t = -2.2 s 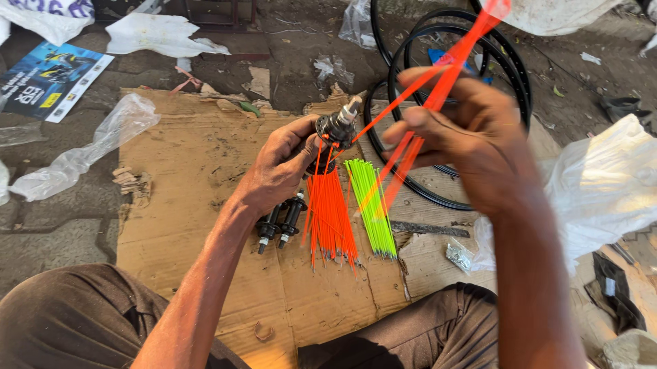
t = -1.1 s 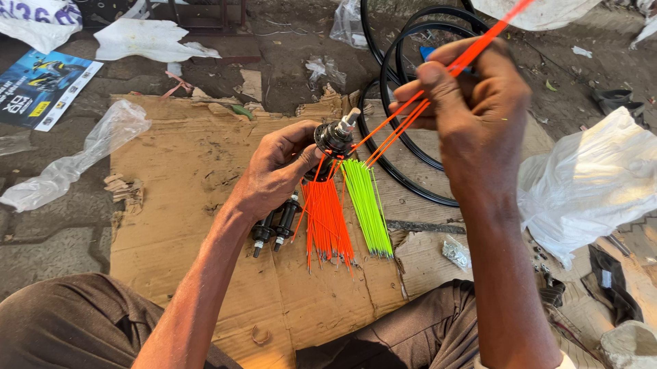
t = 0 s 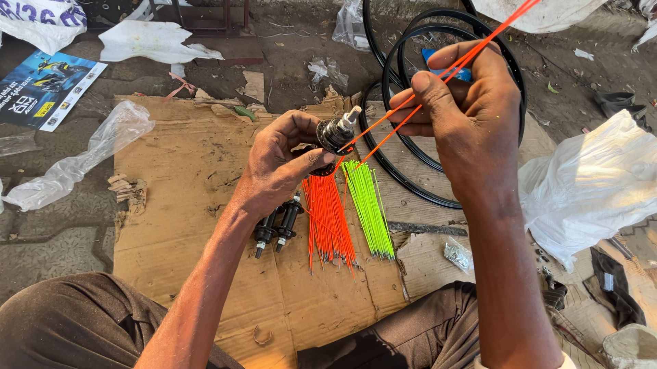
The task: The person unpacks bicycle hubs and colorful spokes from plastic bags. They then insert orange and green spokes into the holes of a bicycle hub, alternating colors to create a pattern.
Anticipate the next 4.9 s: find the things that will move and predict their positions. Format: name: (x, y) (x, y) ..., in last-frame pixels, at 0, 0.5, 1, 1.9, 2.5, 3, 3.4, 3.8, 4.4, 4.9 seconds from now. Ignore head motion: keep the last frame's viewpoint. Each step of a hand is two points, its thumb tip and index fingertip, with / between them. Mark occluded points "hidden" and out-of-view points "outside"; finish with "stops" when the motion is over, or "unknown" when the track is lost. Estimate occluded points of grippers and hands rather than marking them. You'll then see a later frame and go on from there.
black bicycle hub: (333, 138) (328, 130) (329, 130) (324, 120) (322, 119) (323, 123) (324, 123) (325, 124) stops
bunch of orange spokes: (441, 82) (442, 98) (431, 105) hidden hidden hidden hidden hidden hidden hidden
bunch of orange spokes: hidden hidden hidden hidden (421, 181) (463, 119) (453, 116) (458, 98) (429, 94) (454, 100)
left hand: (330, 157)/(323, 134) (326, 148)/(319, 128) (324, 149)/(319, 127) (319, 133)/(321, 112) (315, 131)/(318, 112) (316, 134)/(319, 115) (318, 136)/(322, 117) (316, 135)/(326, 115) (313, 136)/(327, 118) (315, 141)/(330, 123)
right hand: (416, 78)/(424, 67) (400, 101)/(416, 100) (383, 107)/(397, 104) (347, 206)/(348, 208) (388, 189)/(391, 177) (420, 122)/(444, 104) (408, 116)/(430, 99) (407, 110)/(422, 95) (386, 120)/(392, 110) (406, 95)/(420, 87)

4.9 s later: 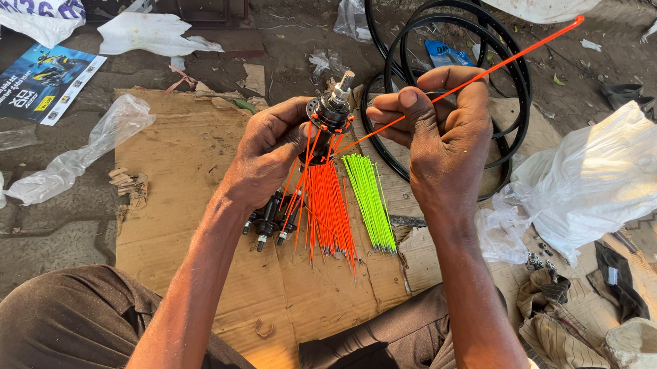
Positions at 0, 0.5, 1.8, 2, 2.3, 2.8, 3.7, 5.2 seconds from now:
black bicycle hub: (327, 119) (332, 119) (326, 121) (325, 121) (327, 121) (332, 126) (338, 122) (310, 120)
left hand: (316, 131)/(331, 113) (319, 134)/(335, 105) (314, 127)/(332, 117) (315, 128)/(331, 115) (315, 129)/(332, 112) (317, 135)/(337, 114) (324, 133)/(345, 114) (311, 143)/(314, 120)
right hand: (409, 83)/(424, 75) (346, 196)/(352, 187) (485, 84)/(504, 84) (481, 80)/(500, 80) (478, 86)/(498, 83) (501, 92)/(519, 89) (338, 200)/(356, 122) (385, 213)/(377, 197)

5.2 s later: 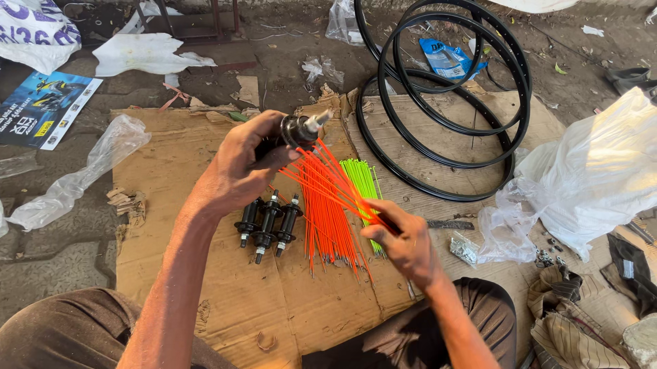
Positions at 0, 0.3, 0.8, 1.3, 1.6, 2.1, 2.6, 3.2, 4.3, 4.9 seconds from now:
black bicycle hub: (295, 132) (289, 131) (286, 129) (298, 137) (299, 138) (300, 141) (299, 146) (305, 151) (301, 143) (310, 154)
bunch of neon green spokes: hidden hidden (391, 198) (437, 200) (419, 210) (440, 155) (424, 112) (429, 107) (438, 96) (395, 111)
left hand: (297, 156)/(299, 132) (288, 154)/(295, 123) (283, 146)/(293, 122) (292, 152)/(306, 129) (292, 156)/(307, 139) (291, 160)/(309, 142) (290, 161)/(311, 135) (299, 165)/(314, 146) (293, 156)/(311, 136) (306, 171)/(317, 152)
right hand: (379, 220)/(371, 204) (375, 203)/(386, 199) (389, 195)/(394, 196) (427, 195)/(429, 186) (402, 205)/(402, 199) (415, 158)/(411, 156) (452, 97)/(430, 108) (417, 104)/(409, 101) (431, 94)/(459, 83) (386, 147)/(379, 137)

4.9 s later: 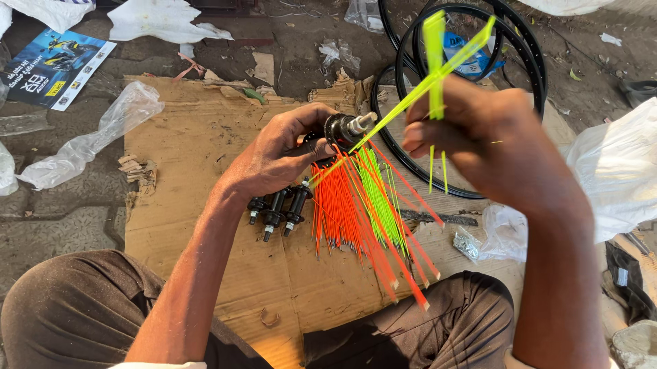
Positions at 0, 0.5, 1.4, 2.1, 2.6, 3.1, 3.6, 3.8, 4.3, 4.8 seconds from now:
black bicycle hub: (338, 132) (336, 118) (341, 126) (329, 105) (317, 84) (307, 78) (319, 94) (324, 98) (325, 99) (329, 102)
bunch of neon green spokes: (435, 92) (512, 69) (479, 75) (321, 157) (311, 144) (310, 140) (321, 145) (325, 149) hidden hidden
bunch of neon green spokes: hidden hidden hidden hidden hidden (425, 203) (436, 195) (476, 130) (450, 106) (463, 87)
left hand: (334, 148)/(343, 132) (334, 139)/(335, 116) (337, 149)/(337, 124) (321, 128)/(321, 104) (310, 108)/(311, 82) (308, 99)/(306, 78) (320, 114)/(314, 89) (324, 118)/(318, 95) (325, 121)/(318, 95) (328, 126)/(322, 99)
right hand: (421, 128)/(415, 118) (536, 37)/(551, 47) (466, 69)/(490, 76) (451, 120)/(450, 117) (377, 198)/(392, 189) (425, 195)/(424, 192) (417, 192)/(414, 183) (450, 130)/(467, 112) (416, 103)/(438, 90) (406, 104)/(421, 86)

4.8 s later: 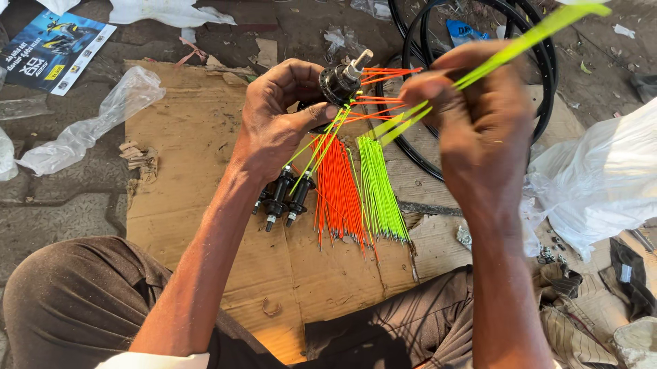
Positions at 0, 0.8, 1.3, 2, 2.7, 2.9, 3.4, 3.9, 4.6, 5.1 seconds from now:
black bicycle hub: (338, 86) (343, 79) (342, 76) (342, 71) (345, 75) (345, 75) (342, 75) (347, 84) (357, 90) (354, 94)
bunch of neon green spokes: (483, 70) (494, 82) (486, 85) (516, 85) (494, 96) (485, 109) (488, 107) hidden hidden hidden
left hand: (337, 111)/(331, 84) (339, 111)/(333, 76) (341, 104)/(334, 72) (328, 84)/(340, 65) (328, 90)/(340, 71) (328, 89)/(341, 71) (324, 89)/(338, 71) (334, 95)/(346, 77) (342, 97)/(362, 85) (336, 101)/(358, 91)
right hand: (421, 88)/(438, 68) (451, 74)/(479, 70) (422, 101)/(427, 91) (477, 66)/(501, 68) (450, 82)/(464, 89) (452, 86)/(465, 95) (453, 88)/(464, 97) (413, 115)/(417, 76) (394, 189)/(400, 182) (443, 142)/(444, 142)

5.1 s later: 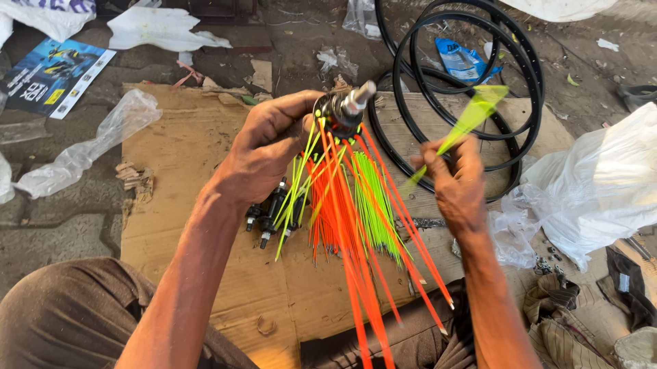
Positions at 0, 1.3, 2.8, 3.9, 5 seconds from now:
black bicycle hub: (339, 114) (338, 120) (340, 93) (357, 109) (370, 138)
bunch of neon green spokes: (457, 133) (443, 103) hidden hidden hidden
left hand: (321, 122)/(343, 111) (320, 129)/(342, 115) (333, 109)/(333, 84) (341, 119)/(354, 99) (351, 143)/(372, 125)
right hand: (430, 157)/(431, 157) (412, 129)/(412, 127) (367, 160)/(368, 152) (426, 141)/(411, 114) (378, 169)/(367, 158)

